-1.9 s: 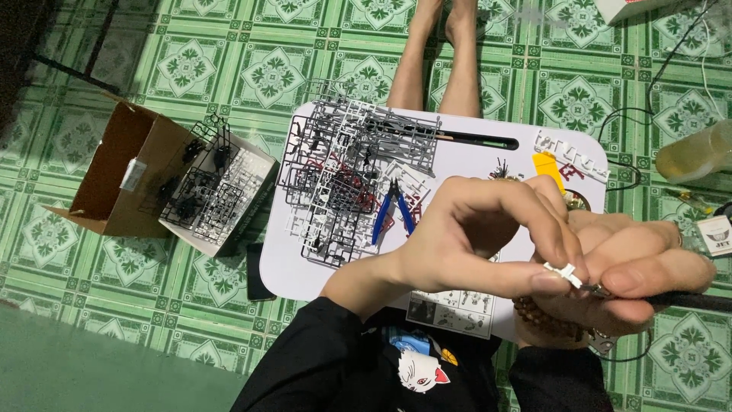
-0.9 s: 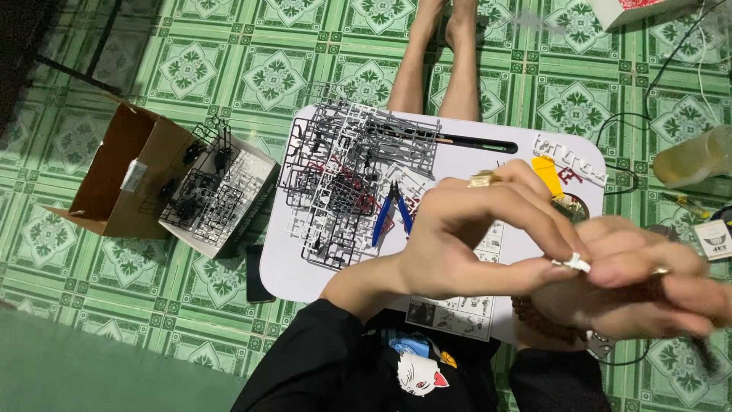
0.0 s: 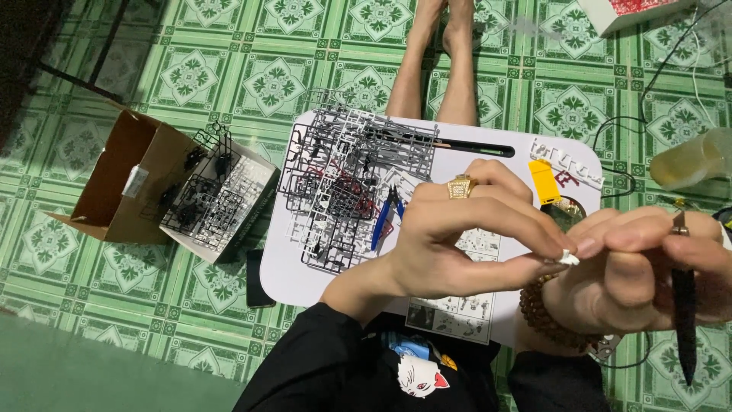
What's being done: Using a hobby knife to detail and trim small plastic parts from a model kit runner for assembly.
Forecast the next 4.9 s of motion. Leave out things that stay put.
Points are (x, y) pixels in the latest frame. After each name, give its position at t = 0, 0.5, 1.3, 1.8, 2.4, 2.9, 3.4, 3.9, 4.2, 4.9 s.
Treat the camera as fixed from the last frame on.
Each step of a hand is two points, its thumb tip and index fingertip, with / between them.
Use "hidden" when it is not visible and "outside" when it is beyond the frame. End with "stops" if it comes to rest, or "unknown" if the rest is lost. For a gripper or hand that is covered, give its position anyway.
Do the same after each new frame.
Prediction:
small white plastic model part: (567, 259) (565, 257) (571, 272) (566, 283) (563, 288) (568, 290) (568, 286) (570, 270) stops
black hobby knife: (683, 298) (659, 304) (674, 338) (664, 318) (677, 285) (673, 273) (670, 269) (680, 272) (671, 293) (662, 306)
left hand: (546, 274)/(543, 258) (545, 272)/(551, 243) (548, 283)/(555, 258) (543, 290)/(556, 261) (543, 291)/(557, 271) (545, 291)/(564, 278) (550, 285)/(562, 272) (550, 274)/(564, 256) (548, 274)/(564, 253) (549, 271)/(568, 248)
right hand: (636, 256)/(680, 249) (591, 273)/(640, 267) (706, 354)/(727, 300) (631, 310)/(639, 295) (641, 302)/(625, 290) (631, 286)/(611, 279) (630, 285)/(611, 280) (729, 296)/(646, 284) (638, 285)/(627, 275) (633, 294)/(629, 280)

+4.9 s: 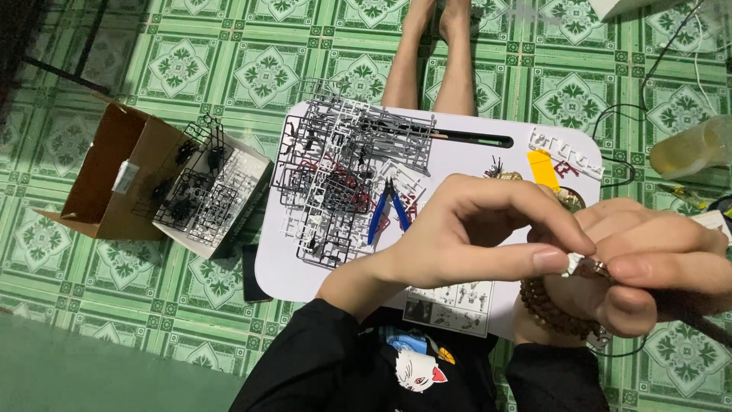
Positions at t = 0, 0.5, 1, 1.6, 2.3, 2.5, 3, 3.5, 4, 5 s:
black hobby knife: (666, 302) (666, 303) (662, 302) (666, 304) (663, 300) (663, 302) (659, 297) (657, 299) (660, 298) (629, 306)
left hand: (551, 269)/(571, 246) (554, 265)/(575, 246) (549, 269)/(564, 246) (549, 270)/(565, 244) (551, 271)/(564, 240) (551, 271)/(565, 240) (548, 267)/(561, 236) (547, 265)/(560, 239) (543, 271)/(555, 241) (552, 269)/(561, 237)
right hand: (636, 290)/(632, 275) (637, 287)/(631, 273) (626, 281)/(627, 269) (629, 293)/(624, 277) (640, 294)/(625, 274) (648, 300)/(634, 272) (628, 279)/(624, 265) (620, 283)/(621, 266) (623, 286)/(633, 271) (578, 275)/(619, 266)

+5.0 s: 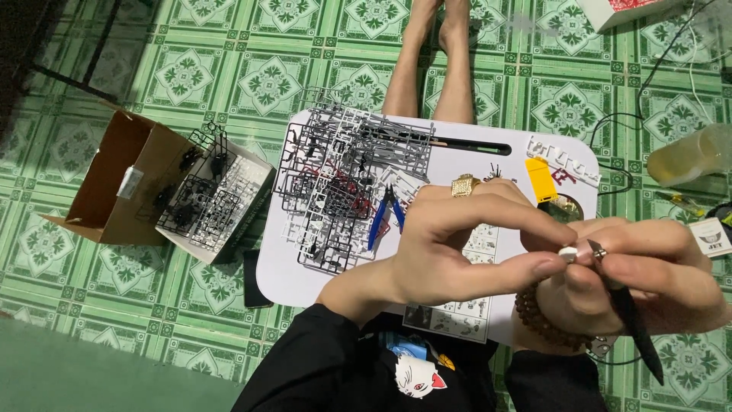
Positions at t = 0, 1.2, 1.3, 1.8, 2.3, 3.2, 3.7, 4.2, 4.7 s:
small white plastic model part: (567, 253) (583, 300) (580, 306) (553, 295) (556, 288) (565, 283) (560, 263) (540, 241) (543, 232)
black hobby knife: (626, 308) (657, 334) (668, 336) (650, 336) (641, 329) (629, 324) (632, 304) (657, 276) (655, 262)
left hand: (549, 271)/(558, 239) (562, 306)/(561, 301) (555, 311)/(562, 308) (533, 294)/(542, 294) (532, 295)/(547, 297) (539, 287)/(549, 276) (534, 278)/(547, 266) (520, 258)/(523, 237) (524, 252)/(531, 240)
right hand: (576, 278)/(616, 269) (664, 329)/(649, 285) (676, 340)/(669, 290) (599, 311)/(620, 299) (573, 311)/(612, 290) (566, 298)/(612, 282) (578, 282)/(608, 271) (611, 259)/(600, 242) (597, 254)/(608, 226)

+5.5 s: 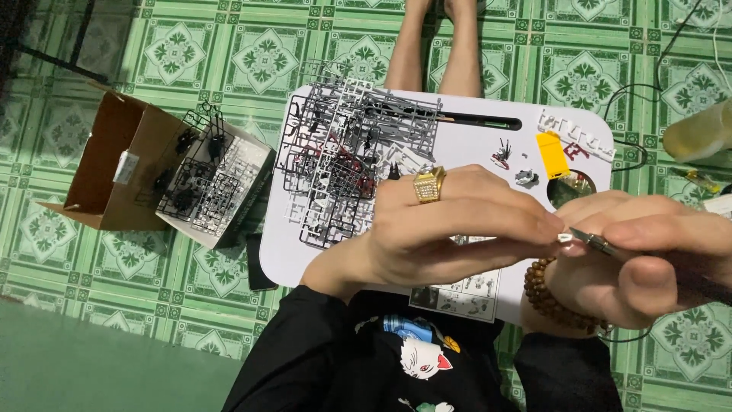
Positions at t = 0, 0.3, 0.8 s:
right hand: (648, 260)/(634, 238) (650, 278)/(628, 246) (665, 287)/(619, 256)

